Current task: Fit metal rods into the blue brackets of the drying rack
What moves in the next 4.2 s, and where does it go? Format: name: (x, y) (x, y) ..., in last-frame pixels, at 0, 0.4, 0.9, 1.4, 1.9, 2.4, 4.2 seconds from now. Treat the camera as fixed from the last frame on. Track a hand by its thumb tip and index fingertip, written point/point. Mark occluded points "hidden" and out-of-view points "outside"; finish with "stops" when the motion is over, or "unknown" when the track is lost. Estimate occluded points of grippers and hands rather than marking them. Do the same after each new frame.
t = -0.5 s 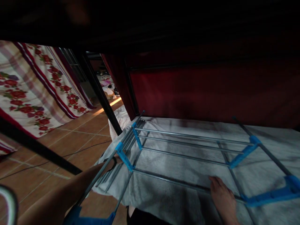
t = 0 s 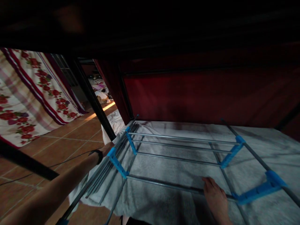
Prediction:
grey metal rod: hidden hidden (170, 135) (171, 178) (178, 178) (178, 173) (170, 169)
right hand: (208, 187)/(203, 180) (208, 186)/(204, 180) (208, 186)/(203, 180) (211, 182)/(209, 176) (221, 183)/(220, 182) (225, 179)/(225, 179) (220, 175)/(223, 177)

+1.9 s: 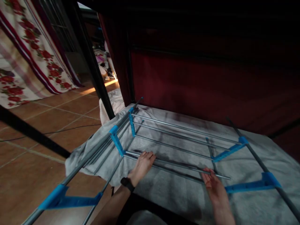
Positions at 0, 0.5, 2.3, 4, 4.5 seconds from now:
grey metal rod: (172, 164) (173, 159) (166, 155) (172, 155) (167, 150)
left hand: (152, 160)/(155, 161) (142, 153)/(147, 150) (140, 144)/(141, 144) (151, 145)/(151, 146) (167, 149)/(168, 147)
right hand: (212, 174)/(210, 173) (215, 171)/(214, 171) (212, 168)/(214, 170) (206, 170)/(207, 169) (201, 165)/(201, 164)

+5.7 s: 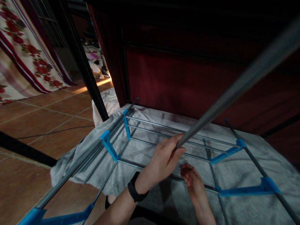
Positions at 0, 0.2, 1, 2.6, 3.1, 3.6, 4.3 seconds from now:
grey metal rod: (187, 136) (202, 161) (161, 159) (171, 161) (170, 161) (171, 159) (171, 158)
left hand: (185, 150)/(188, 139) (195, 165)/(205, 154) (167, 164)/(175, 161) (137, 153)/(140, 150) (135, 152)/(137, 149) stops

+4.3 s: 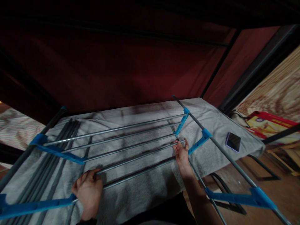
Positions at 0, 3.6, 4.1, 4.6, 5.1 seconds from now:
left hand: (95, 175)/(98, 171) (101, 178)/(105, 172) (102, 178)/(106, 172) (101, 178)/(105, 172) (101, 174)/(103, 170)

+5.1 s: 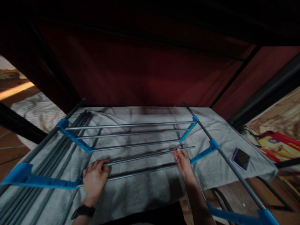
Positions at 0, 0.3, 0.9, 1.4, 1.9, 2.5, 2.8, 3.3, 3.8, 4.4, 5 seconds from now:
left hand: (105, 166)/(107, 162) (107, 165)/(108, 162) (106, 166)/(108, 162) (106, 167)/(109, 163) (106, 169)/(109, 165) (105, 170)/(108, 165) (106, 170)/(109, 166) (106, 169)/(109, 165) (107, 168)/(109, 165) (101, 166)/(107, 160) (110, 159)/(109, 159)
right hand: (179, 150)/(180, 153) (179, 149)/(180, 153) (179, 151)/(179, 151) (178, 150)/(179, 151) (178, 152)/(179, 152) (178, 152)/(178, 152) (178, 153)/(179, 152) (178, 152)/(179, 152) (177, 151)/(180, 153) (176, 145)/(176, 145) (172, 146)/(173, 146)

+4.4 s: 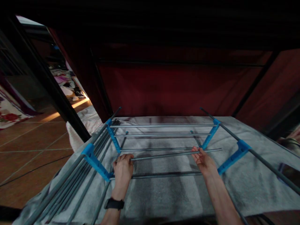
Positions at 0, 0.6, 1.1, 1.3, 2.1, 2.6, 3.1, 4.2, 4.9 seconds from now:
grey metal rod: (170, 154) (173, 155) (164, 154) (162, 155) (158, 151) (162, 152) (156, 153) (166, 152) (169, 154)
left hand: (131, 161)/(134, 158) (138, 155)/(137, 155) (128, 152)/(129, 152) (138, 153)/(140, 152) (143, 149)/(144, 148) (159, 151)/(158, 150) (167, 151)/(167, 150) (149, 150)/(151, 150) (131, 153)/(131, 152)
right hand: (199, 150)/(200, 149) (195, 151)/(195, 151) (187, 151)/(188, 151) (184, 151)/(185, 151) (188, 149)/(189, 148) (182, 149)/(183, 149) (177, 150)/(177, 149) (184, 150)/(186, 150) (199, 152)/(201, 150)

